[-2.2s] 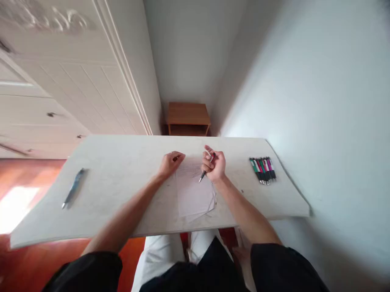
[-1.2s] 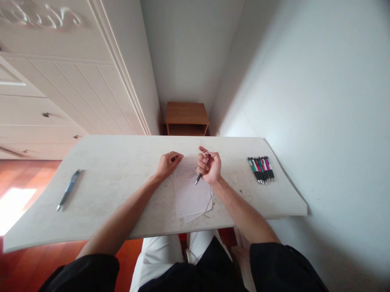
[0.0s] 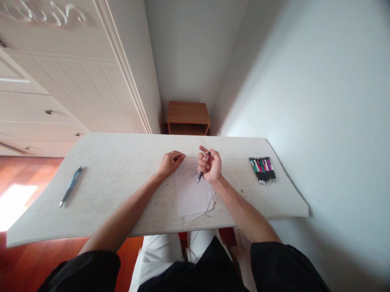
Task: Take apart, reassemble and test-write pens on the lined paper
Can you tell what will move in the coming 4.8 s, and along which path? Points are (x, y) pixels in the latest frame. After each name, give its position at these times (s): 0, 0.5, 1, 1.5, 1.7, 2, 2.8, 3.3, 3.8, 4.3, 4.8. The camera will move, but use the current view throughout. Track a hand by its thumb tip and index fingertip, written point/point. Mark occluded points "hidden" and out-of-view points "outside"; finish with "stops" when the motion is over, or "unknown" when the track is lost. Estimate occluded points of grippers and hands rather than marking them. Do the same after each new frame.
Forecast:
pink pen with black grip: (204, 168) (203, 167) (213, 165) (202, 158) (200, 164) stops
left hand: (184, 155)/(185, 159) (184, 155)/(185, 159) (184, 156)/(185, 159) (186, 163)/(185, 157) stops
right hand: (209, 150)/(202, 148) (211, 146)/(202, 148) (211, 148)/(204, 149) (199, 160)/(198, 158) (192, 169)/(194, 169) stops

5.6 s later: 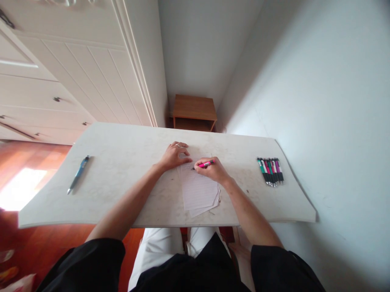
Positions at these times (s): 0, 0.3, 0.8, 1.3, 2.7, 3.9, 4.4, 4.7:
pink pen with black grip: (204, 165) (204, 163) (237, 147) (204, 161) (209, 157) (219, 146) (218, 145) (216, 148)
right hand: (197, 167)/(195, 169) (197, 166)/(195, 167) (227, 144)/(225, 146) (198, 162)/(196, 162) (203, 157)/(202, 158) (217, 146)/(223, 135) (214, 147)/(223, 132) (212, 148)/(215, 139)

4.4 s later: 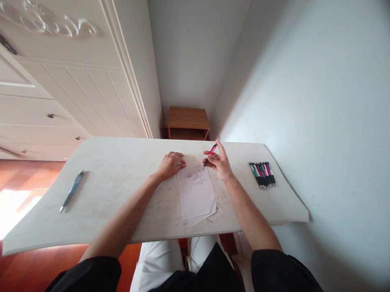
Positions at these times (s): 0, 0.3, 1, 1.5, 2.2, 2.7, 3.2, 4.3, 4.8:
pink pen with black grip: (211, 153) (210, 156) (212, 159) (247, 168) (249, 170) (253, 177) stops
blue pen with black grip: (73, 191) (73, 191) (73, 191) (73, 191) (73, 191) (73, 191) (70, 194) (187, 171) (182, 161)
small silver pen tip: (62, 209) (62, 209) (62, 209) (62, 209) (62, 209) (62, 209) hidden (205, 182) (198, 166)
lined paper with scribbles: (197, 194) (197, 194) (197, 194) (197, 194) (197, 194) (197, 194) (197, 194) (199, 196) (188, 191)
left hand: (185, 164)/(185, 165) (185, 164)/(185, 165) (184, 162)/(184, 163) (182, 163)/(183, 164) (180, 171)/(181, 171) (152, 182)/(155, 181) (65, 203)/(70, 196) (197, 178)/(193, 169) (182, 157)/(186, 159)
right hand: (208, 155)/(216, 140) (206, 156)/(208, 147) (208, 161)/(209, 162) (247, 171)/(247, 174) (251, 171)/(251, 174) (220, 189)/(218, 187) (221, 190)/(218, 186) (218, 188)/(213, 187) (205, 184)/(202, 180)

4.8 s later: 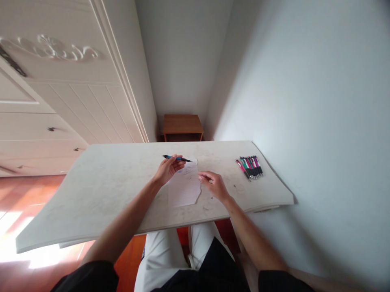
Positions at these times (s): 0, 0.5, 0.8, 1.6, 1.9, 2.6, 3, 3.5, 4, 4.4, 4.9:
left hand: (177, 155)/(181, 157) (173, 155)/(179, 156) (174, 156)/(171, 150) (175, 156)/(175, 163) (178, 160)/(173, 152) (177, 160)/(174, 152) (170, 156)/(173, 166) (174, 159)/(175, 162) (178, 161)/(174, 156) (173, 157)/(174, 165) (176, 159)/(174, 155)
right hand: (200, 177)/(196, 175) (189, 158)/(190, 165) (194, 156)/(193, 162) (196, 155)/(197, 165) (196, 154)/(197, 163) stops

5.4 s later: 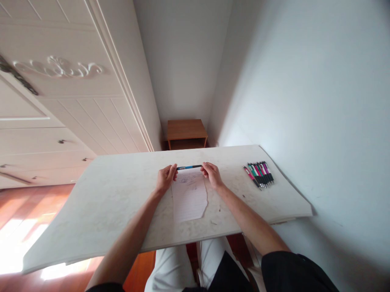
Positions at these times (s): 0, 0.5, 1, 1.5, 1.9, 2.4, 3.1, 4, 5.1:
blue pen with black grip: (188, 167) (180, 163) (181, 164) (182, 165) (182, 165) (187, 168) (189, 169) stops
left hand: (176, 165)/(177, 175) (168, 161)/(171, 170) (171, 162)/(172, 170) (172, 163)/(173, 172) (172, 162)/(173, 172) (175, 165)/(176, 173) (180, 169)/(180, 169) (183, 170)/(181, 168) (184, 173)/(181, 167)
right hand: (203, 163)/(202, 171) (202, 165)/(200, 166) (210, 167)/(202, 165) (209, 166)/(202, 164) (208, 165)/(203, 161) (197, 172)/(195, 165) (197, 171)/(197, 176) stops

